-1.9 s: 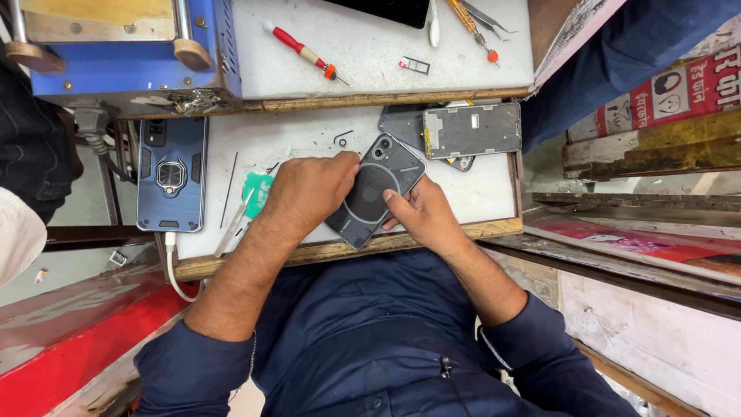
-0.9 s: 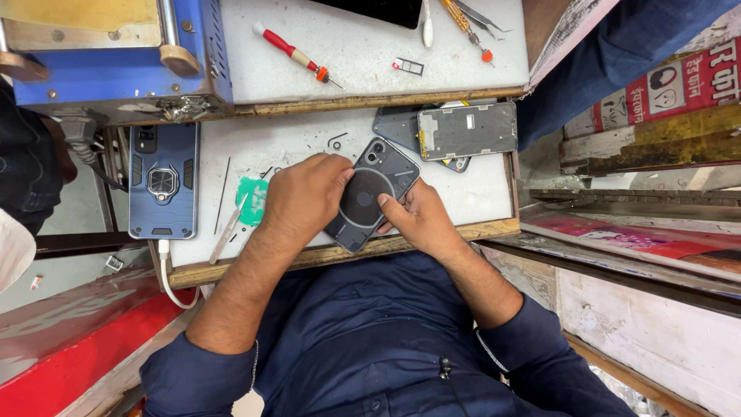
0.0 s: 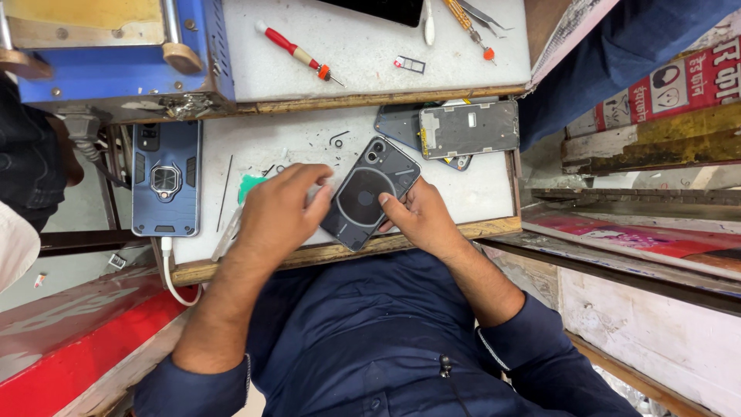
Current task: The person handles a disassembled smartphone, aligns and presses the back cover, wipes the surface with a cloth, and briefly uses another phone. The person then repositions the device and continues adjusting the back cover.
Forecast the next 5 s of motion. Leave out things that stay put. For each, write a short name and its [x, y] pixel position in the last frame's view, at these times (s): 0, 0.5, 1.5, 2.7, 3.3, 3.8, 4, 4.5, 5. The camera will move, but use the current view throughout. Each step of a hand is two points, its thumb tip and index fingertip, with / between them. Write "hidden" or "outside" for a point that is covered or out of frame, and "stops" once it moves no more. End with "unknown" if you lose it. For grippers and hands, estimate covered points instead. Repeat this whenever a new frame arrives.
left hand: [326, 189]/[325, 172] [350, 176]/[355, 151] [352, 169]/[351, 156] [360, 162]/[350, 159] [355, 171]/[351, 161] [352, 173]/[352, 156] [356, 168]/[349, 165] [350, 173]/[344, 168] [322, 203]/[319, 205]

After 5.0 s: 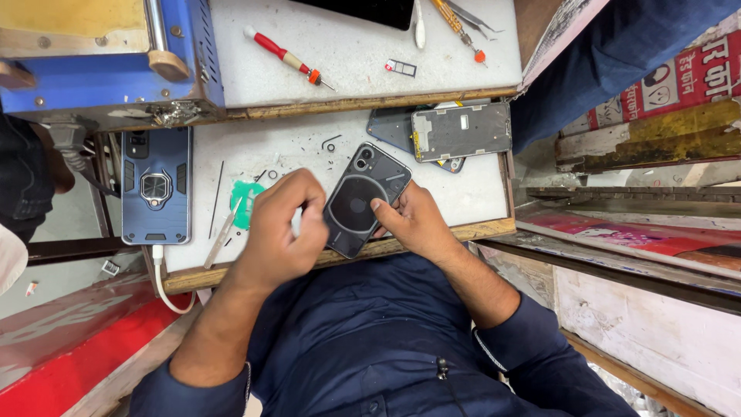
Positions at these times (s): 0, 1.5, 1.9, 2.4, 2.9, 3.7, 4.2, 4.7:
dark grey smartphone with circular coil on its back: [364, 200] [371, 199] [372, 199] [372, 200] [375, 201] [376, 196] [382, 187] [382, 184]
left hand: [316, 208]/[312, 210] [300, 302]/[305, 275] [330, 217]/[326, 207] [330, 218]/[329, 205] [333, 214]/[330, 206] [326, 220]/[331, 194] [270, 211]/[264, 219] [367, 239]/[345, 174]
right hand: [374, 204]/[374, 188] [393, 192]/[383, 180] [389, 194]/[383, 180] [388, 194]/[383, 181] [389, 195]/[383, 180] [392, 191]/[389, 176] [403, 183]/[398, 167] [397, 187]/[388, 169]

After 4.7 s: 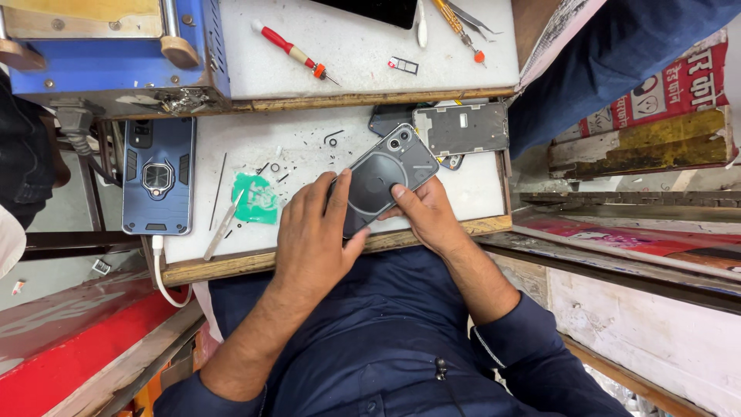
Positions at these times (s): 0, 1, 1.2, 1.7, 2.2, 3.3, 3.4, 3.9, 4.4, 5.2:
dark grey smartphone with circular coil on its back: [381, 182] [298, 221] [303, 224] [311, 227] [313, 227] [318, 230] stops
left hand: [365, 236]/[346, 170] [339, 241]/[306, 179] [342, 243]/[311, 181] [350, 245]/[321, 187] [352, 244]/[323, 186] [356, 245]/[334, 192] stops
right hand: [396, 186]/[386, 169] [375, 199]/[363, 174] [376, 203]/[363, 164] [373, 203]/[362, 168] [374, 201]/[362, 167] [373, 204]/[362, 168] [371, 199]/[362, 168] [372, 199]/[363, 170] [380, 204]/[363, 171] [373, 203]/[359, 168]

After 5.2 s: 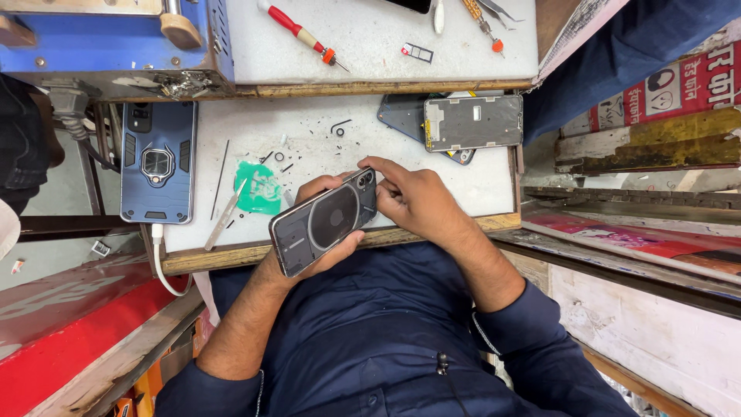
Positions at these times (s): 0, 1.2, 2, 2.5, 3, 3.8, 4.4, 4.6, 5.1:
right hand: [378, 195]/[365, 159] [376, 184]/[361, 158] [380, 189]/[367, 163] [383, 185]/[369, 167] [382, 185]/[368, 166] [386, 191]/[370, 167] [385, 184]/[370, 169] [381, 179]/[367, 169] [383, 180]/[379, 177]

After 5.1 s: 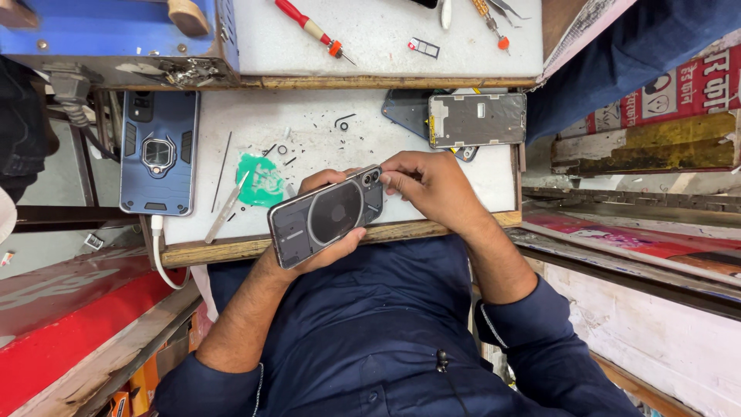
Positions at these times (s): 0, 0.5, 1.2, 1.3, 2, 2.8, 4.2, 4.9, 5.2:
dark grey smartphone with circular coil on its back: [326, 217] [330, 216] [326, 214] [328, 214] [326, 215] [312, 210] [319, 213] [318, 211] [327, 214]
left hand: [361, 233]/[346, 182] [363, 230]/[356, 189] [360, 229]/[348, 178] [360, 228]/[353, 180] [361, 229]/[353, 187] [352, 227]/[326, 168] [358, 230]/[333, 171] [356, 229]/[333, 171] [362, 230]/[351, 181]
right hand: [384, 177]/[380, 173] [387, 169]/[390, 169] [384, 172]/[382, 161] [383, 172]/[384, 164] [384, 173]/[392, 173] [390, 176]/[382, 151] [383, 173]/[374, 157] [385, 167]/[381, 152] [385, 171]/[386, 166]

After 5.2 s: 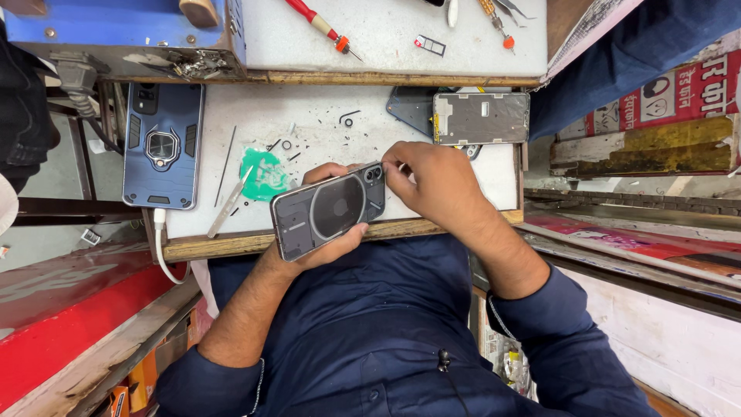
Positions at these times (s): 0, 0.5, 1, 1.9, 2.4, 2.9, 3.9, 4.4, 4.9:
dark grey smartphone with circular coil on its back: [329, 211] [324, 207] [329, 203] [315, 187] stops
left hand: [364, 228]/[354, 178] [360, 228]/[354, 190] [358, 231]/[348, 167] [339, 208]/[341, 170] [340, 209]/[341, 170] [341, 211]/[337, 161] [342, 210]/[337, 164] [340, 209]/[336, 163] [340, 206]/[337, 170]
right hand: [387, 168]/[389, 164] [422, 135]/[423, 126] [380, 183]/[376, 169] [374, 191]/[363, 175] [375, 190]/[365, 175] [378, 193]/[366, 179] [389, 193]/[370, 178] [389, 190]/[373, 177] [382, 188]/[384, 179]

